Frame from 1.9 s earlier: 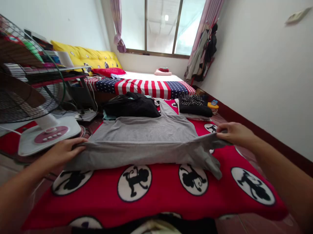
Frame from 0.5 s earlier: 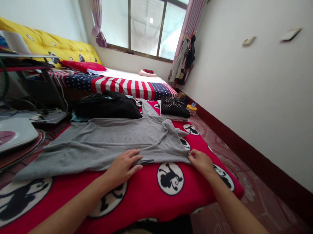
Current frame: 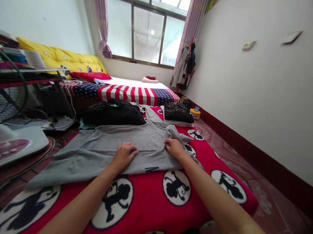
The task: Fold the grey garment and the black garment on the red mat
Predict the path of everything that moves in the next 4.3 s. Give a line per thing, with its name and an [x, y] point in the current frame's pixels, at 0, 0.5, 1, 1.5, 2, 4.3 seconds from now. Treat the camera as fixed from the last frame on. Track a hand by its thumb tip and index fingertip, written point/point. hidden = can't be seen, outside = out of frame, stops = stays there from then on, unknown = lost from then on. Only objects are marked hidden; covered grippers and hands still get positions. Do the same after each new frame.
grey long-sleeved shirt: [126, 147] [128, 147] [134, 147] [134, 146] [135, 146] [130, 147]
left hand: [138, 151]/[137, 152] [134, 148]/[137, 145] [93, 162]/[96, 160] [61, 167]/[49, 163] [68, 160]/[63, 157] [149, 159]/[154, 154]
right hand: [167, 145]/[164, 142] [157, 146]/[159, 135] [147, 157]/[147, 146] [146, 157]/[147, 146] [146, 156]/[147, 146] [178, 119]/[178, 120]

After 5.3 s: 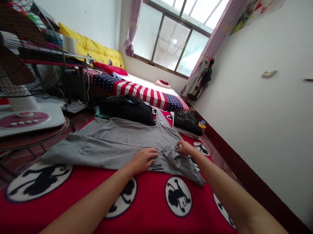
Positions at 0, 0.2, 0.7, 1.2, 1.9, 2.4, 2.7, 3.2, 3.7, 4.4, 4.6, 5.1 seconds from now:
grey long-sleeved shirt: [131, 144] [131, 144] [130, 144] [129, 144] [128, 144] [132, 144] [135, 145] [133, 142] [132, 143] [138, 144] stops
left hand: [155, 160]/[160, 156] [155, 160]/[160, 157] [155, 161]/[160, 156] [155, 160]/[161, 156] [155, 160]/[161, 155] [178, 164]/[182, 165] [179, 178]/[185, 181] [179, 149]/[176, 143] [179, 153]/[175, 145] [181, 122]/[177, 108] [182, 117]/[178, 103] [129, 139]/[129, 136]
right hand: [177, 153]/[177, 146] [182, 141]/[184, 139] [193, 119]/[200, 112] unknown

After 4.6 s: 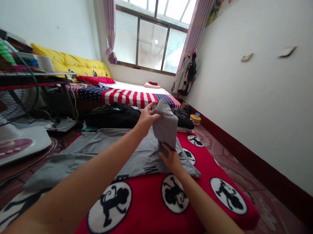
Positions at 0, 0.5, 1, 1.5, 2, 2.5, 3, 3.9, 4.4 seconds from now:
left hand: [162, 116]/[158, 102] [117, 148]/[117, 144] [110, 151]/[111, 145] [139, 168]/[143, 163] [144, 152]/[146, 151] [142, 154]/[144, 154] [129, 164]/[135, 163] [163, 145]/[161, 145] [169, 148]/[168, 146]
right hand: [159, 154]/[160, 145] [156, 161]/[162, 153] [159, 166]/[163, 158] [186, 156]/[187, 153] [177, 157]/[178, 151] [186, 147]/[183, 147] [186, 158]/[184, 155] [186, 155]/[183, 155] [187, 159]/[188, 153]

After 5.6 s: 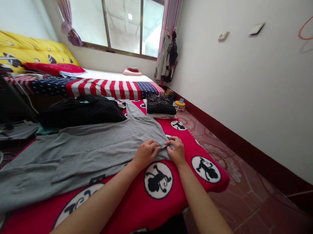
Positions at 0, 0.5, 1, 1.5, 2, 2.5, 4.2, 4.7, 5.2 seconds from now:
grey long-sleeved shirt: [97, 147] [95, 149] [98, 150] [99, 150] [102, 149] [102, 149] [105, 158] [100, 154] [96, 158]
left hand: [159, 147]/[160, 147] [144, 149]/[145, 146] [113, 169]/[117, 159] [63, 173]/[74, 167] [82, 169]/[85, 155] [54, 173]/[56, 160] [120, 135]/[119, 128] [118, 135]/[118, 128] [106, 134]/[112, 135]
right hand: [171, 146]/[167, 143] [166, 143]/[167, 143] [160, 150]/[156, 147] [156, 151]/[153, 150] [146, 159]/[143, 150] [145, 160]/[143, 149] [127, 109]/[133, 104] [136, 95]/[137, 93] unknown

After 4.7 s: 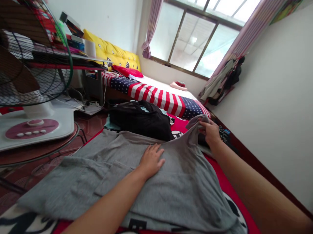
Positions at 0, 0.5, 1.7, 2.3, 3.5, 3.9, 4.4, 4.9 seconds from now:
grey long-sleeved shirt: [143, 177] [137, 180] [141, 179] [147, 184] [147, 187] [148, 184] [147, 182] [148, 187]
left hand: [164, 159]/[165, 150] [154, 154]/[159, 158] [153, 154]/[159, 151] [134, 145]/[144, 135] [77, 149]/[88, 152] [90, 138]/[93, 137] [95, 153]/[99, 144] [88, 151]/[91, 153]

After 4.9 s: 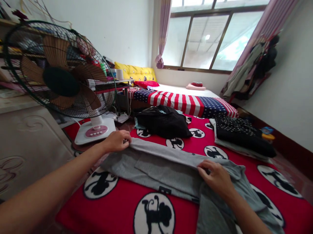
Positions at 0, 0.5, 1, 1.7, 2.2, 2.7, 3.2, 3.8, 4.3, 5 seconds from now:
left hand: [128, 141]/[130, 143] [157, 159]/[158, 147] [128, 148]/[133, 145] [131, 134]/[133, 133] [122, 146]/[128, 146] [130, 141]/[131, 139] [127, 155]/[131, 155] [142, 128]/[142, 129] [143, 127]/[145, 127] [130, 155]/[129, 150]
right hand: [199, 165]/[198, 168] [175, 168]/[174, 155] [176, 167]/[175, 158] [184, 147]/[184, 149] [189, 163]/[187, 163] [189, 163]/[187, 163] [184, 167]/[182, 169] [167, 151]/[163, 147] [160, 158]/[159, 148] [181, 169]/[185, 167]

